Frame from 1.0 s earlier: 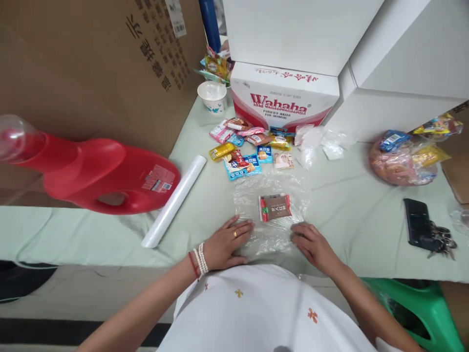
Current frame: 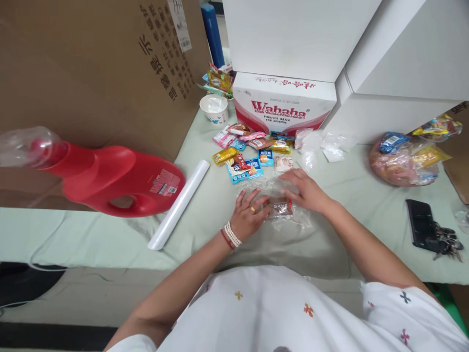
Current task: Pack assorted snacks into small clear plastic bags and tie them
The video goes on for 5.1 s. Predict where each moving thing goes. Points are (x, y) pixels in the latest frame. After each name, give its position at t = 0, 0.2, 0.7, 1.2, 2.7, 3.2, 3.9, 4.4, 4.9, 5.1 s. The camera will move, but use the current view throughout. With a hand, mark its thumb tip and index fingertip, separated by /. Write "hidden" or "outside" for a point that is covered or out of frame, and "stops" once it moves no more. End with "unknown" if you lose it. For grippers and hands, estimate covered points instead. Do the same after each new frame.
brown and red snack packets: (279, 207) (278, 207) (278, 205) (278, 205) (279, 251) (274, 248) (266, 230) (262, 234) stops
clear plastic sheet: (282, 203) (278, 197) (275, 198) (275, 194) (284, 214) (410, 267) hidden hidden hidden hidden
clear plastic sheet: (309, 141) (309, 141) (309, 141) (309, 141) (309, 141) (309, 141) (309, 144) (298, 210) (274, 209) (270, 209)
left hand: (265, 214)/(272, 212) (264, 209)/(269, 208) (263, 203)/(264, 206) (269, 209)/(267, 211) (269, 236)/(276, 219) (274, 252)/(271, 230) (255, 242)/(259, 230) (290, 208)/(291, 199) (269, 208)/(266, 210) (258, 205)/(255, 206)
right hand: (281, 193)/(276, 178) (294, 236)/(288, 211) (298, 196)/(297, 201) (294, 188)/(290, 187) (283, 203)/(285, 198) (435, 273)/(439, 286) (306, 161)/(309, 158) (314, 206)/(312, 207) (286, 199)/(283, 192) (287, 199)/(288, 199)

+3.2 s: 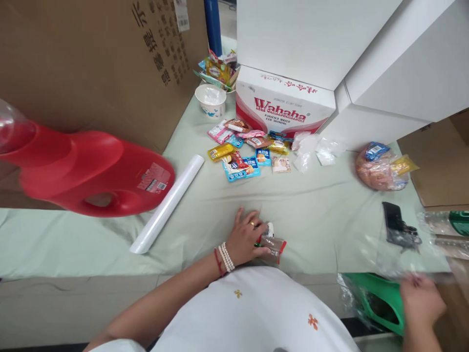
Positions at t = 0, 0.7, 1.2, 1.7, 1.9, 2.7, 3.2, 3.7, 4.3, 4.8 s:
brown and red snack packets: (272, 247) (266, 230) (266, 234) (266, 234) (266, 234) (266, 234) (266, 234) (266, 234) (253, 239) (324, 244)
clear plastic sheet: (304, 144) (306, 146) (301, 210) (277, 209) (271, 209) (274, 182) (260, 197) (259, 197) (256, 199) (278, 222)
left hand: (271, 250)/(268, 229) (254, 242)/(258, 230) (294, 208)/(292, 200) (272, 208)/(266, 210) (258, 204)/(253, 206) (262, 188)/(265, 195) (236, 182)/(243, 191) (238, 186)/(232, 178) (245, 205)/(249, 190) (271, 237)/(273, 219)
right hand: (404, 263)/(407, 274) (302, 162)/(304, 160) (315, 207)/(311, 207) (288, 199)/(282, 192) (287, 199)/(287, 199) (312, 177)/(305, 179) (277, 191)/(276, 194) (285, 211)/(285, 205) (257, 246)/(250, 225) (319, 248)/(323, 234)

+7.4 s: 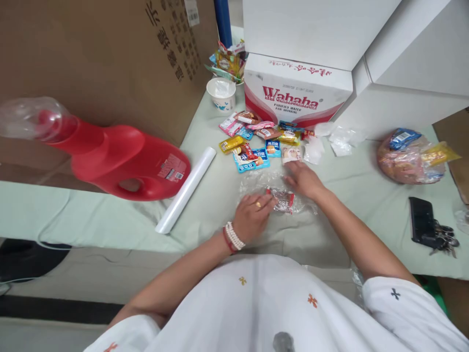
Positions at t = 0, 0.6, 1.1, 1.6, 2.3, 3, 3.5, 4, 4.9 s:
brown and red snack packets: (280, 200) (279, 204) (275, 202) (273, 205) (284, 210) (298, 205) outside (468, 142) (435, 149)
clear plastic sheet: (277, 193) (274, 199) (268, 198) (280, 203) (285, 210) (298, 205) outside (468, 142) (435, 149)
clear plastic sheet: (314, 151) (314, 151) (314, 151) (314, 151) (314, 151) (314, 151) (314, 151) (314, 151) (296, 192)
left hand: (265, 208)/(273, 200) (268, 209)/(280, 202) (243, 184)/(250, 186) (268, 198)/(265, 201) (283, 207)/(283, 197) (288, 246)/(302, 233) (239, 228)/(246, 223) (239, 227)/(245, 221) (296, 203)/(287, 186)
right hand: (288, 178)/(287, 166) (283, 205)/(276, 197) (284, 211)/(270, 206) (281, 214)/(268, 211) (291, 222)/(294, 219) (303, 207)/(299, 205) outside (444, 126)/(453, 127) (301, 196)/(300, 195)

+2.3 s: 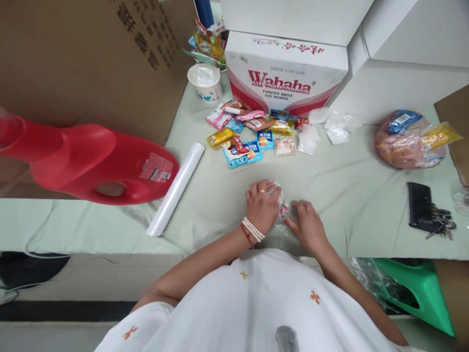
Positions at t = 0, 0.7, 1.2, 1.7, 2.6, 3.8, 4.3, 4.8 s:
brown and red snack packets: (279, 205) (293, 199) outside outside (439, 132) stops
clear plastic sheet: (279, 205) (293, 200) outside outside (439, 132) stops
clear plastic sheet: (308, 140) (308, 140) (308, 140) (308, 140) (291, 186) (271, 180) (275, 198) (266, 190)
left hand: (279, 201)/(278, 191) (285, 241)/(299, 228) (234, 226)/(241, 220) (234, 225)/(240, 219) (290, 198)/(281, 181) (247, 178)/(243, 181) (254, 176)/(248, 181) (242, 172)/(244, 182)
right hand: (287, 217)/(291, 213) (298, 202)/(295, 199) outside (448, 106)/(456, 106) (296, 190)/(294, 189) (297, 188)/(299, 193) (282, 177)/(287, 184) (282, 198)/(283, 196)

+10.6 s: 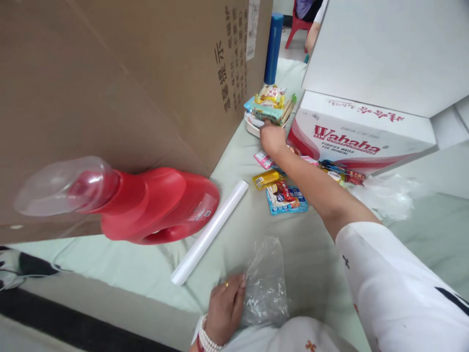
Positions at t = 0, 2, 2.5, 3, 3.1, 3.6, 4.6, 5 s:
clear plastic sheet: (264, 284) hidden hidden (315, 272) (314, 274) (309, 260) (307, 266) (311, 272)
white square bowl: (264, 121) (450, 315) stops
bunch of assorted colorful snacks: (271, 104) (304, 183) stops
pair of white snack packets: hidden (348, 190) (348, 190) (348, 190) (348, 190) (348, 190) (348, 190) (366, 182)
right hand: (266, 130)/(264, 131) outside outside (371, 316)/(358, 301) (333, 304)/(325, 286) (343, 269)/(342, 265) (374, 240)/(369, 235) (353, 191)/(363, 190)

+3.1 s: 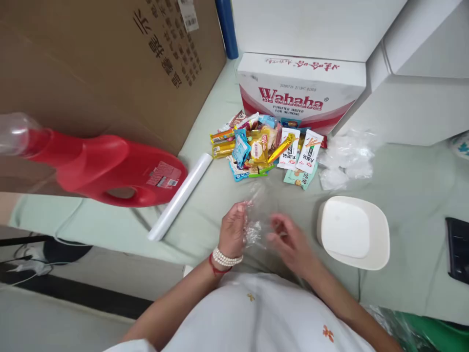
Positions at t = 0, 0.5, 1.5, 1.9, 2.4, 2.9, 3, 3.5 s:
clear plastic sheet: (258, 220) (259, 212) (269, 223) (271, 227) (274, 230) (264, 233) (262, 231) (267, 230)
pair of white snack packets: (300, 150) (300, 150) (300, 150) (314, 139) (310, 149) (266, 223) (267, 222) (269, 225)
left hand: (241, 205)/(250, 206) (233, 212)/(232, 210) (246, 250)/(254, 220) (252, 253)/(261, 223) (252, 257)/(260, 217) (228, 243)/(234, 228) (228, 255)/(234, 248) (272, 253)/(277, 245)
right hand: (270, 239)/(270, 229) (284, 214)/(290, 213) (316, 188)/(317, 187) (305, 150)/(317, 149) (304, 171)/(314, 151) (284, 241)/(274, 223) (291, 261)/(285, 248) (286, 272)/(289, 273)

